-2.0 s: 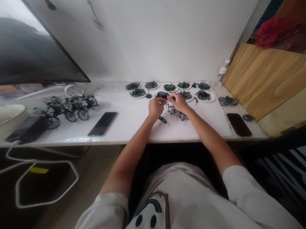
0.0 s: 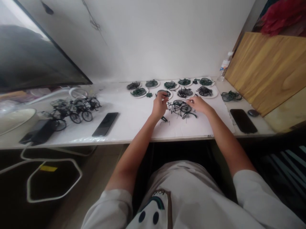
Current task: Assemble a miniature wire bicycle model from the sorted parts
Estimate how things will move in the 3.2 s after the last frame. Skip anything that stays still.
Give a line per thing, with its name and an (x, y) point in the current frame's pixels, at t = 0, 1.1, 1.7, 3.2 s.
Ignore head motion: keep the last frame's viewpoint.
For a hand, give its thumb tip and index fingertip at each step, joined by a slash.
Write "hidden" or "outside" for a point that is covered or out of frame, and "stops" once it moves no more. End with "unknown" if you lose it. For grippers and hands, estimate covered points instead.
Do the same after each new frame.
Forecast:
small thin black bicycle part: (165, 95) (166, 95) (191, 96) (188, 99)
left hand: (167, 98)/(166, 95) (176, 97)/(167, 92) (165, 108)/(169, 107) (163, 108)/(161, 111)
right hand: (185, 101)/(188, 105) (177, 97)/(178, 100) (183, 94)/(186, 97) (181, 97)/(183, 99)

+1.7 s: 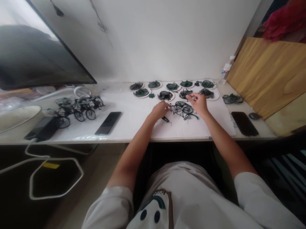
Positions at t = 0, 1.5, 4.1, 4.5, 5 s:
small thin black bicycle part: (193, 98) (190, 100) (187, 103) (184, 105) (179, 104)
left hand: (167, 109)/(171, 108) (165, 109)/(163, 111) unknown
right hand: (186, 95)/(189, 99) (183, 98)/(185, 100) (180, 103)/(181, 105) (176, 106)/(180, 109) (176, 107)/(180, 110)

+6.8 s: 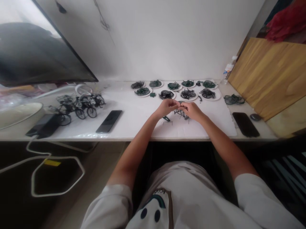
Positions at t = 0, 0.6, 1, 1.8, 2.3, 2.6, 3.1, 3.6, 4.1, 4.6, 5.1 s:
left hand: (181, 106)/(180, 107) (181, 108)/(178, 105) (181, 108)/(178, 107) (180, 106)/(175, 102) (177, 99)/(174, 100) (179, 100)/(176, 100) (183, 108)/(177, 109) (182, 109)/(178, 108) (182, 105)/(179, 107) (180, 102)/(177, 106) (180, 103)/(178, 107)
right hand: (180, 108)/(181, 111) (182, 109)/(178, 111) (183, 110)/(178, 111) (179, 106)/(180, 110) (179, 104)/(178, 109) (179, 103)/(179, 108) (179, 103)/(178, 107) (179, 103)/(178, 106) (180, 102)/(178, 101) stops

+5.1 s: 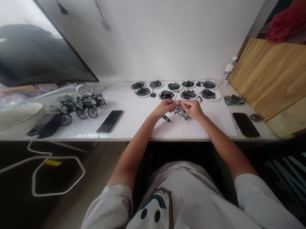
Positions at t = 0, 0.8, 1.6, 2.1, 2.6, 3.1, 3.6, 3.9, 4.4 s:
left hand: (180, 103)/(178, 107) (181, 105)/(178, 107) (182, 104)/(178, 108) (182, 105)/(178, 108) (182, 105)/(179, 108) (182, 106)/(179, 108) (182, 106)/(178, 109) (182, 106)/(179, 110) (182, 109)/(179, 112)

